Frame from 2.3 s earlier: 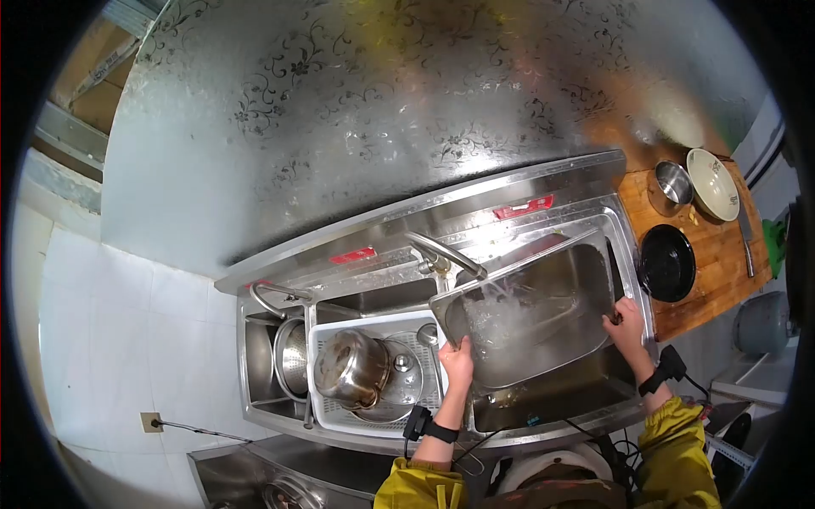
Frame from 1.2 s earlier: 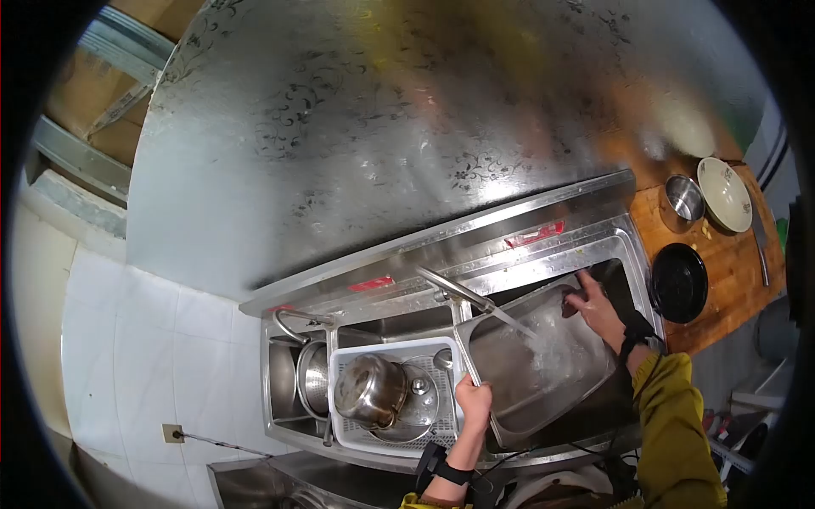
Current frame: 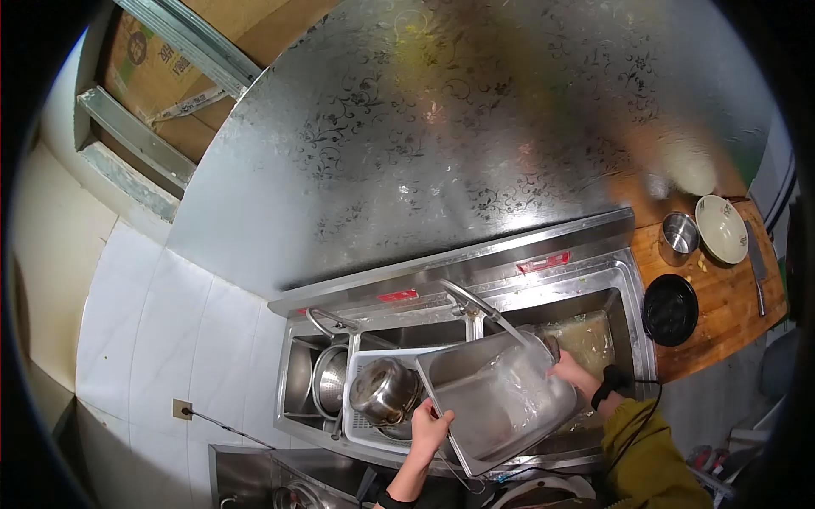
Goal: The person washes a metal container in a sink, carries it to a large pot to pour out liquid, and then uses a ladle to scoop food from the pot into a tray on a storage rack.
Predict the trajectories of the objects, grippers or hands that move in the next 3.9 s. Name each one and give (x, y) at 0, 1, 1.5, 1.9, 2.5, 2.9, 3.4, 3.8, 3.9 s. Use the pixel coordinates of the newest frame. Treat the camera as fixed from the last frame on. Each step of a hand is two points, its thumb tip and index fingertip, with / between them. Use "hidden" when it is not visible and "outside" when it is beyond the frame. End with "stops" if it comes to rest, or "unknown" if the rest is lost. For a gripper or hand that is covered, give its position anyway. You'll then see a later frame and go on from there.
rectangular steel container: (497, 398) (575, 354) (575, 350) (553, 355) (545, 362) (541, 352) (524, 350) (530, 334) (531, 334)
brown scouring pad: (549, 347) (587, 341) (578, 405) (555, 414) (593, 367) (614, 335) (556, 314) (492, 353) (487, 362)
left hand: (450, 411)/(449, 402) (527, 365)/(531, 368) (527, 335)/(539, 333) (513, 342)/(527, 341) (489, 373)/(506, 373) (512, 370)/(525, 373) (477, 384)/(494, 384) (479, 380)/(502, 383) (486, 386)/(506, 391)
right hand: (546, 373)/(544, 357) (598, 366)/(595, 331) (585, 412)/(584, 388) (574, 435)/(566, 410) (612, 371)/(601, 368) (596, 349)/(604, 341) (536, 333)/(546, 328) (489, 367)/(497, 352) (487, 377)/(494, 364)

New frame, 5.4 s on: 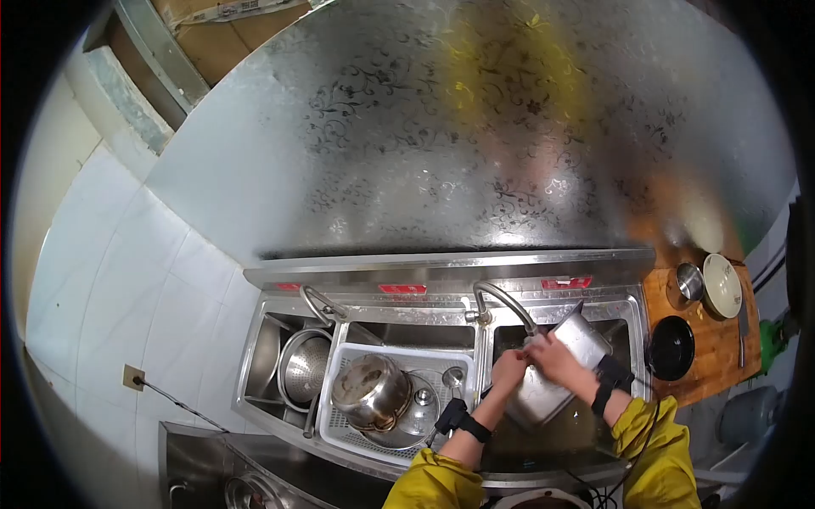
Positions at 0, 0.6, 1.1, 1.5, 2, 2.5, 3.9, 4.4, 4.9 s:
rectangular steel container: (558, 375) (567, 380) (551, 382) (564, 386) (577, 405) (574, 431) (557, 412) (567, 402) (612, 408)
brown scouring pad: (532, 344) hidden hidden hidden hidden (600, 448) (619, 367) (623, 296) (620, 304)
left hand: (532, 355)/(526, 358) (538, 369)/(532, 372) (486, 316)/(484, 313) (469, 307)/(467, 299) (513, 385)/(511, 393) (497, 446)/(489, 439) (500, 463)/(514, 470) (506, 465)/(509, 456) (542, 459)/(538, 432)
right hand: (535, 355)/(528, 350) (589, 328)/(582, 319) (571, 383)/(582, 375) (588, 380)/(601, 379) (598, 439)/(606, 437) (601, 487)/(610, 474) (623, 366)/(623, 364) (618, 305)/(627, 285) (673, 398)/(674, 384)

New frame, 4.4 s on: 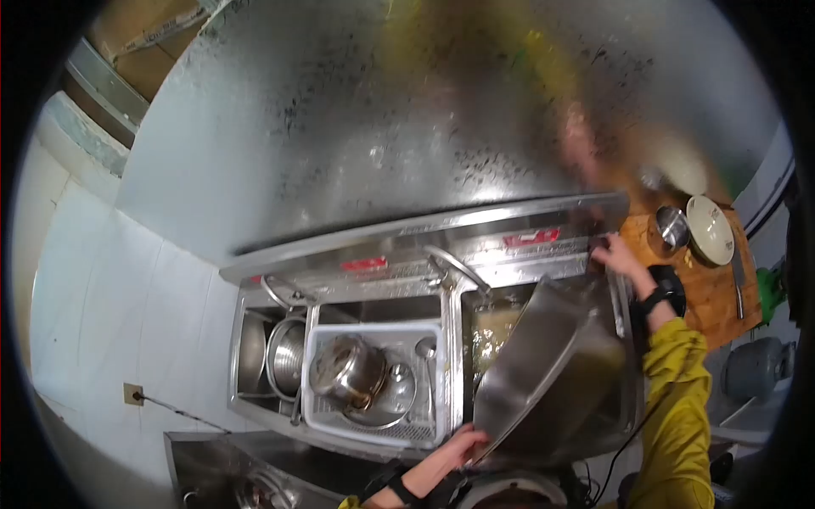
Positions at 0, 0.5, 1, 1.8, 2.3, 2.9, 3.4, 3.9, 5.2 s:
rectangular steel container: (545, 366) (588, 373) (654, 389) (676, 390) (698, 460) (708, 492) (707, 476) (698, 484) hidden
left hand: (484, 438)/(488, 428) (521, 431)/(514, 402) (543, 392)/(529, 366) (570, 417)/(543, 379) (607, 488)/(607, 466) (646, 486)/(634, 485) (644, 466)/(620, 474) (627, 455)/(614, 471) unknown
right hand: (591, 257)/(601, 234) (658, 361)/(658, 343) unknown

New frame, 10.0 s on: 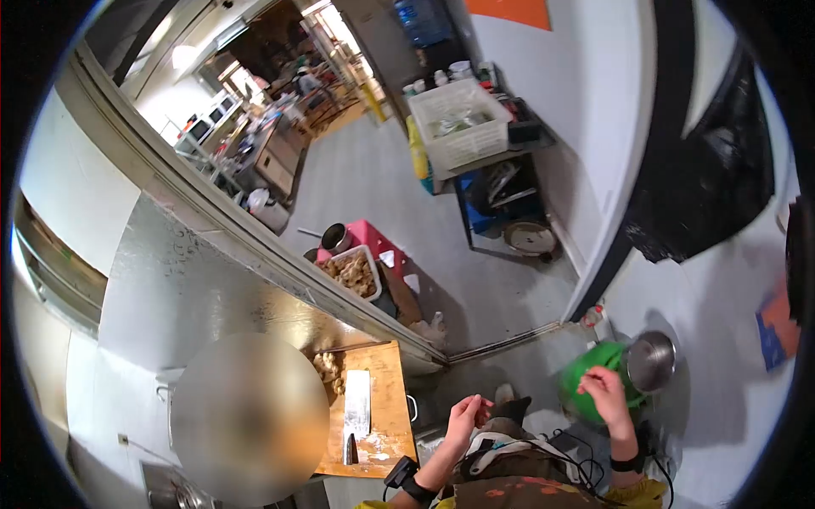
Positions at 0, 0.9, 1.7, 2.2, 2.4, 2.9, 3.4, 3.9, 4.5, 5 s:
left hand: (478, 395)/(489, 404) (400, 188)/(411, 188) (337, 147)/(342, 146) (329, 131)/(326, 135) (329, 129)/(323, 132) (306, 144)/(307, 148) (290, 203)/(293, 206) (309, 208)/(313, 210) (328, 262)/(330, 267) (323, 264)/(331, 266)
right hand: (584, 380)/(584, 382) (422, 177)/(424, 181) (345, 132)/(346, 133) (349, 117)/(353, 117) (347, 113)/(351, 111) (319, 126)/(320, 124) (273, 172)/(273, 173) (268, 209)/(268, 210) (288, 267)/(283, 272) (292, 271)/(293, 273)

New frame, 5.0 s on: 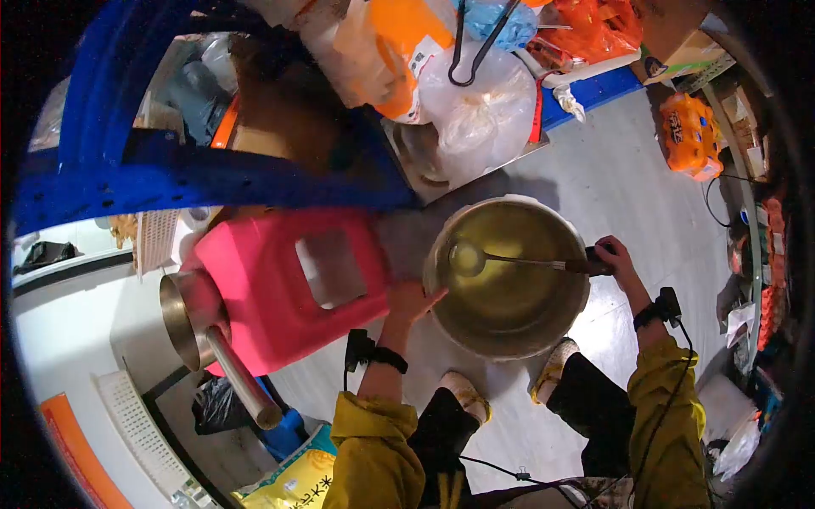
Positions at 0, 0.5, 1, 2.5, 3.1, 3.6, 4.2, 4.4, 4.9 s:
large metal pot: (507, 277) (510, 346) outside hidden (46, 312) (52, 270) (54, 237) (54, 220) (62, 159)
ladle with dark brown handle: (525, 262) (525, 333) outside hidden (36, 302) (46, 259) (48, 231) (49, 215) (56, 153)
left hand: (444, 294)/(423, 290) (438, 372)/(422, 372) outside unknown
right hand: (597, 247)/(596, 246) (601, 306)/(602, 304) outside/(569, 506) unknown

